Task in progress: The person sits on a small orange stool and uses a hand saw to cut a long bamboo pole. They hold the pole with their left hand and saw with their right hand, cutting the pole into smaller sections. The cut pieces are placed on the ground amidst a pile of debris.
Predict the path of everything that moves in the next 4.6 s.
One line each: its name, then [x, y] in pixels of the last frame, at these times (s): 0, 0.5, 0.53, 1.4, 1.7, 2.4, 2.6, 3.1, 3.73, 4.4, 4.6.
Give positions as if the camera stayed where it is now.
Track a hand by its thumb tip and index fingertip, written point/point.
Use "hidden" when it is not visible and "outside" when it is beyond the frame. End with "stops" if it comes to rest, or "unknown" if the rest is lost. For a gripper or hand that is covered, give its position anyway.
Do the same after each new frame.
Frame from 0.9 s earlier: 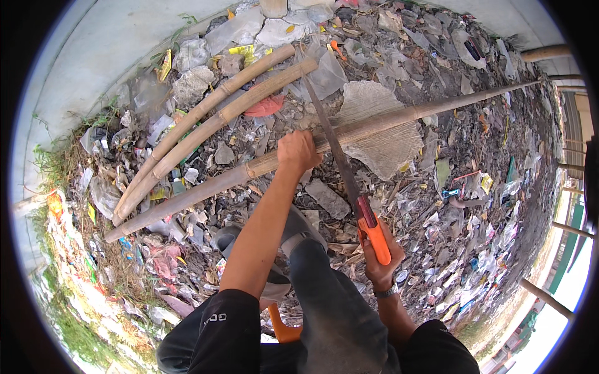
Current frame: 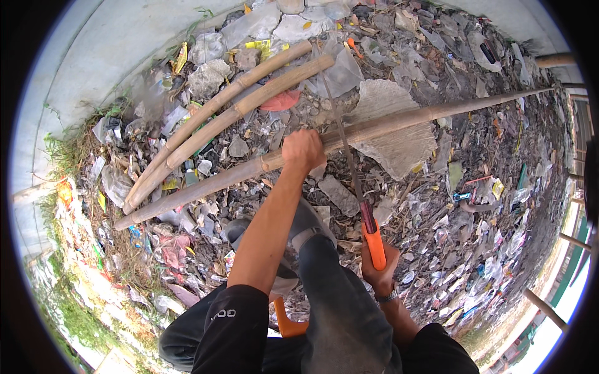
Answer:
hand saw with orange handle: [356, 180] [356, 151] [355, 146] [356, 162] [357, 177] [360, 181] [365, 197] [351, 134] [350, 143] [379, 241] [379, 257]
left hand: [314, 143]/[311, 144] [317, 147]/[312, 145] [317, 148]/[312, 146] [300, 152]/[292, 149] [300, 152]/[292, 150] [299, 151]/[294, 152] [303, 153]/[293, 151] [300, 152]/[295, 150] stops
right hand: [366, 244]/[368, 250] [373, 211]/[372, 207] [372, 205]/[371, 201] [369, 225]/[368, 219] [370, 244]/[371, 247] [372, 249]/[373, 250] [375, 270]/[377, 272] [367, 182]/[368, 182] [358, 202]/[360, 203] [387, 309]/[390, 312] [389, 325]/[394, 328]

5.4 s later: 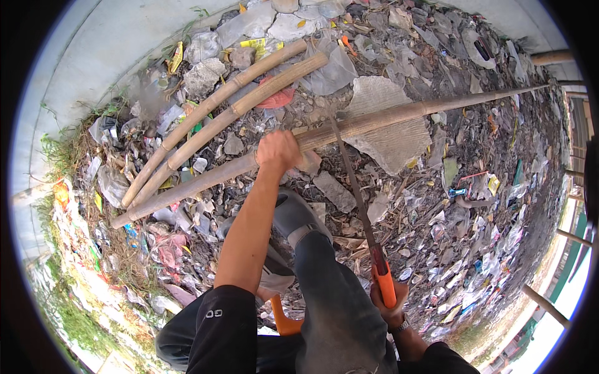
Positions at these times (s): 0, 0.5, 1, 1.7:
hand saw with orange handle: [365, 220] [347, 169] [344, 145] [356, 197]
right hand: [371, 278]/[374, 281] [361, 237]/[363, 239] [356, 214]/[359, 216] [366, 258]/[369, 258]

